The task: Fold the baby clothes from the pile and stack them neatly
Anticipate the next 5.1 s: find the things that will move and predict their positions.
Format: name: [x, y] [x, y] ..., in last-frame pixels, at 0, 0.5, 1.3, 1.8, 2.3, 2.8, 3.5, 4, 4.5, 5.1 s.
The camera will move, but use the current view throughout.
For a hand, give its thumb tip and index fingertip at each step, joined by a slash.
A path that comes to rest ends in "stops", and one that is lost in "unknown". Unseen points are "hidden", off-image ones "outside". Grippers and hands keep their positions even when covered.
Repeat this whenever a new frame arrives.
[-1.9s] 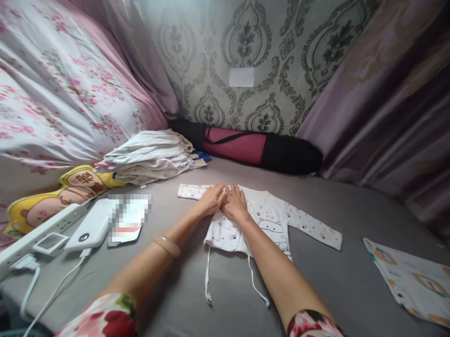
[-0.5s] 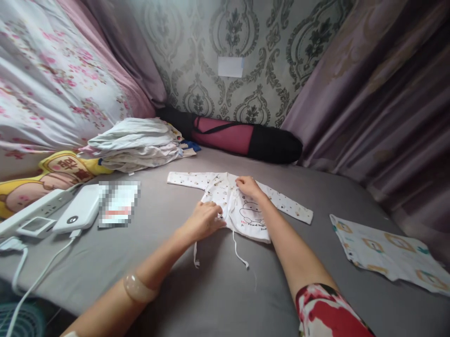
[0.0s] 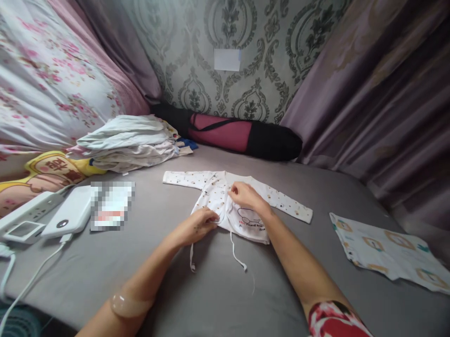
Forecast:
left hand: [216, 225]/[219, 224] [214, 207]/[212, 213] [236, 214]/[236, 219] [244, 249]/[242, 236] [205, 212]/[201, 215] [201, 216]/[198, 223] [208, 219]/[213, 207] [203, 226]/[214, 227] [201, 226]/[213, 229] [232, 231]/[236, 231]
right hand: [231, 195]/[232, 197] [242, 208]/[242, 209] [248, 203]/[246, 205] [233, 213]/[228, 212] [235, 189]/[234, 195] [231, 189]/[230, 188] [221, 188]/[224, 178] [227, 204]/[227, 198] [228, 224]/[225, 225] [265, 233]/[264, 232]

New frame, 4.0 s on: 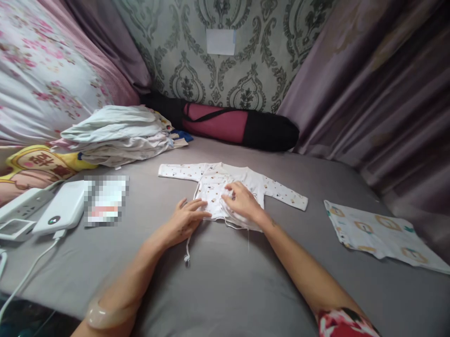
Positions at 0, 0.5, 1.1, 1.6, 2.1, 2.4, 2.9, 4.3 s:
left hand: [201, 216]/[212, 217] [199, 217]/[211, 219] [230, 220]/[233, 220] [226, 208]/[225, 207] [222, 207]/[225, 205] [225, 196]/[224, 196] [230, 185]/[226, 186] [264, 205]/[261, 193]
right hand: [224, 195]/[224, 188] [226, 214]/[223, 215] [262, 221]/[261, 220] [261, 224]/[261, 221] [265, 233]/[256, 226] [263, 222]/[260, 228] [241, 206]/[244, 191] unknown

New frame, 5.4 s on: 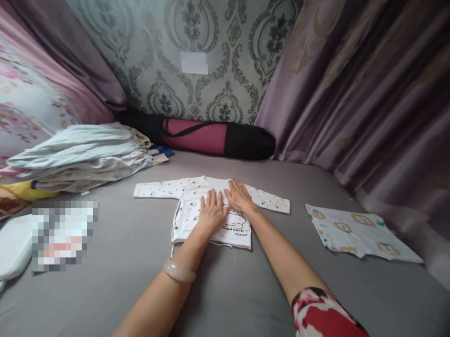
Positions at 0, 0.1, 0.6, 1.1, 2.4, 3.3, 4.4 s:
left hand: [228, 206]/[220, 193] [230, 207]/[218, 193] [214, 200]/[211, 200] [209, 214]/[202, 194] [176, 209]/[175, 211] [194, 191]/[189, 185] [188, 205]/[184, 192]
right hand: [225, 189]/[229, 181] [226, 188]/[231, 179] [214, 180]/[215, 182] [206, 181]/[205, 178] [226, 195]/[227, 184] [240, 192]/[235, 191] [240, 198]/[237, 202]

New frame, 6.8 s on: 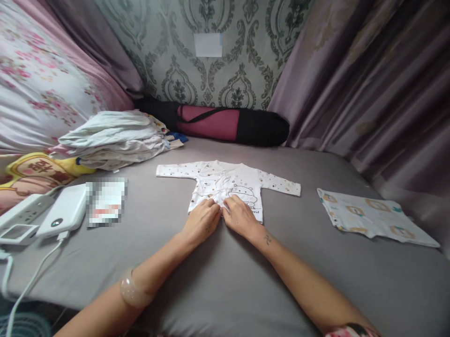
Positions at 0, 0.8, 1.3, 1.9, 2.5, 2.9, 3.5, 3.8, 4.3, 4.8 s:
left hand: [219, 211]/[218, 216] [224, 208]/[222, 214] [223, 209]/[222, 214] [223, 212]/[224, 217] [197, 187]/[194, 193] [194, 190]/[192, 193] [218, 194]/[213, 181] [221, 192]/[216, 181] [237, 200]/[233, 185] [235, 192]/[232, 186]
right hand: [225, 207]/[223, 208] [224, 202]/[220, 209] [225, 201]/[222, 209] [224, 202]/[225, 213] [219, 205]/[218, 192] unknown

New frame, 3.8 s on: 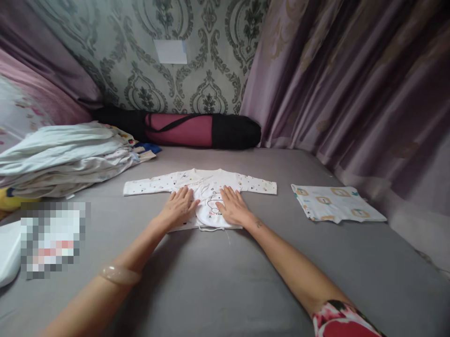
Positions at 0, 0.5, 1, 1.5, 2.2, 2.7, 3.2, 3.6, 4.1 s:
left hand: [201, 201]/[195, 190] [217, 208]/[213, 192] [215, 200]/[212, 193] [232, 184]/[236, 180] [240, 188]/[236, 175] [241, 190]/[240, 176] [208, 167]/[207, 172] [208, 177]/[209, 172] [204, 180]/[206, 171]
right hand: [217, 200]/[221, 188] [227, 185]/[231, 177] [252, 172]/[252, 169] [272, 184]/[273, 185] [273, 167]/[271, 168] [251, 160]/[249, 160] [226, 163]/[220, 164] [247, 165]/[241, 164] [224, 182]/[230, 174]

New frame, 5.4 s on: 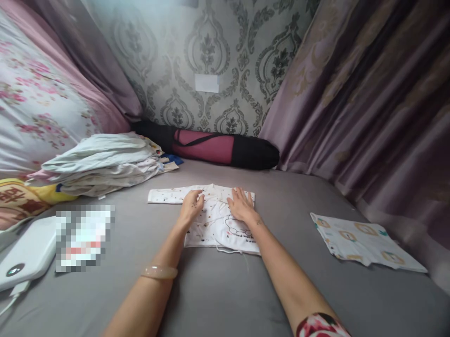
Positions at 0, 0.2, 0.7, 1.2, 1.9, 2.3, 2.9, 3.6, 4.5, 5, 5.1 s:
left hand: [202, 196]/[204, 192] [193, 192]/[195, 190] [159, 193]/[148, 196] unknown
right hand: [228, 199]/[233, 190] [216, 202]/[220, 192] [216, 198]/[219, 195] [197, 196]/[197, 189] [210, 191]/[205, 188] [232, 182]/[216, 188] [231, 193]/[228, 192] [226, 193]/[223, 186] [217, 198]/[222, 190] [221, 200]/[223, 191] [221, 200]/[223, 191]

